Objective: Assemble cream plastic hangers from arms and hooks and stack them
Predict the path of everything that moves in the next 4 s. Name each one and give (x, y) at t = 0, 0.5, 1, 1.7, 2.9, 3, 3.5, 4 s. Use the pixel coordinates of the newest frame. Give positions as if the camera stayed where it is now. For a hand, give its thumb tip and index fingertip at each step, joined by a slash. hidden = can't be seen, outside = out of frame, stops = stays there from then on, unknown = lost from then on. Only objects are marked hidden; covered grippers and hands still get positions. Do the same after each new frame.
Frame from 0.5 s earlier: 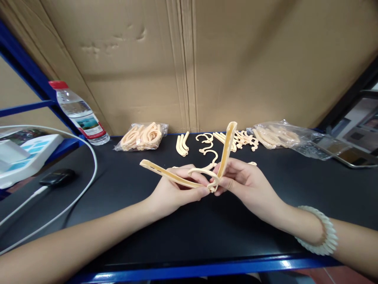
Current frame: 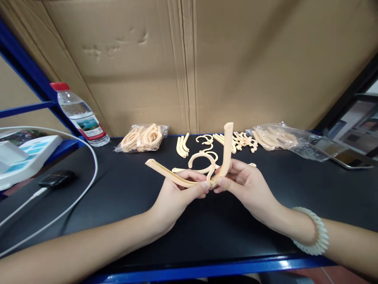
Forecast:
cream plastic hanger: (210, 183) (203, 175) (218, 170) (213, 172) stops
left hand: (213, 185)/(208, 184) (207, 176)/(202, 176) (194, 172)/(187, 169) (186, 176)/(184, 174) (193, 178)/(199, 173) (194, 179)/(200, 171) (180, 150)/(183, 151) (175, 150)/(176, 148)
right hand: (213, 181)/(216, 177) (225, 168)/(228, 168) (248, 174)/(248, 171) (240, 173)/(242, 172) (233, 171)/(229, 169) (233, 165)/(226, 165) (250, 135)/(247, 134) (250, 138)/(250, 134)

